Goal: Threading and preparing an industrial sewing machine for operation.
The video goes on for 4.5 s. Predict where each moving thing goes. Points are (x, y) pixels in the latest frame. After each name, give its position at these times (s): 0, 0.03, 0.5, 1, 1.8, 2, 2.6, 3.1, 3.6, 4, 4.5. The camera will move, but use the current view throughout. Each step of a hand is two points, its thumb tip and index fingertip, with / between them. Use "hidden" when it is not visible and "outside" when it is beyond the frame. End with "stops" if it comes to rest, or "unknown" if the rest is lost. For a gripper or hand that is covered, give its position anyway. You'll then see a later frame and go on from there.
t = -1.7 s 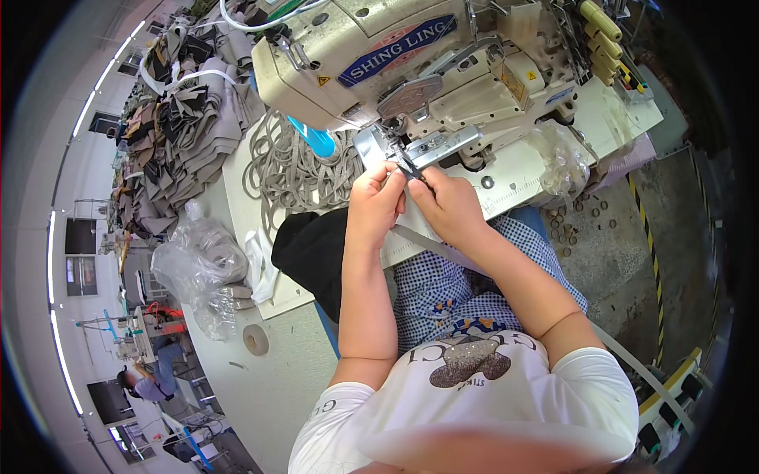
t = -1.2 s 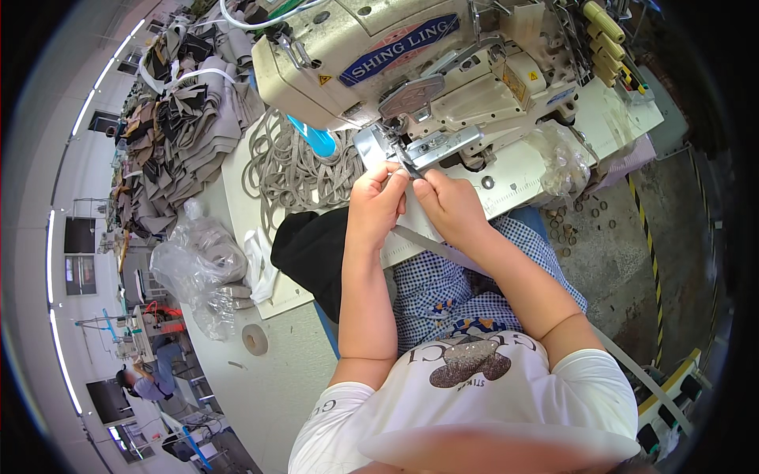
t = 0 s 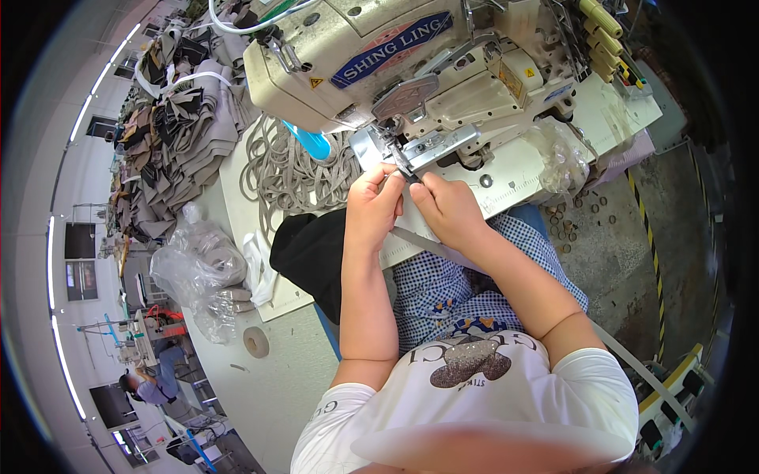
black thread snips: (407, 171) (407, 171) (406, 171) (406, 173) (410, 178) (405, 172) (405, 175) (402, 176) (405, 173) (404, 171) (472, 181)
long grey fabric strip: (425, 244) (425, 244) (425, 245) (424, 245) (424, 245) (424, 245) (424, 246) (426, 246) (426, 246) (427, 247) (446, 206)
left hand: (400, 172)/(406, 177) (400, 172)/(406, 178) (399, 174)/(405, 179) (400, 176)/(406, 180) (397, 176)/(405, 180) (398, 177)/(404, 183) (397, 179)/(402, 185) (397, 180)/(401, 186) (399, 179)/(403, 186) (399, 179)/(403, 187) (394, 197)/(392, 190)
right hand: (414, 188)/(430, 196) (414, 189)/(430, 197) (413, 187)/(429, 196) (413, 186)/(426, 195) (417, 191)/(432, 199) (413, 186)/(427, 194) (412, 185)/(427, 195) (411, 184)/(426, 194) (415, 184)/(431, 191) (412, 182)/(428, 191) (477, 191)/(479, 184)

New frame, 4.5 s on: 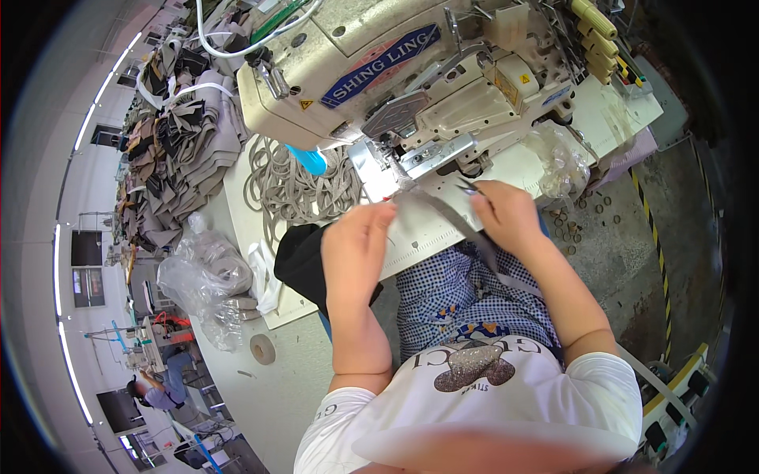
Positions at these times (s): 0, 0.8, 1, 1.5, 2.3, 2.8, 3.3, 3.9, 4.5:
black thread snips: (471, 188) (487, 167) (494, 183) stops
long grey fabric strip: (448, 214) (448, 214) (448, 214) (440, 186) (439, 186) (438, 186) (434, 184) stops
left hand: (392, 208)/(391, 200) (338, 136)/(338, 136) (372, 127)/(372, 117) (372, 111)/(377, 104) (368, 120)/(374, 110) (376, 123)/(380, 104) (366, 121)/(369, 98) (362, 117)/(364, 95) (365, 114)/(364, 88)
right hand: (476, 199)/(477, 191) (497, 183)/(495, 172) (457, 193)/(455, 186) (429, 190)/(420, 203) (428, 180)/(417, 198) (408, 187)/(411, 203) (424, 191)/(413, 211) (427, 184)/(414, 205) (427, 185)/(415, 202)

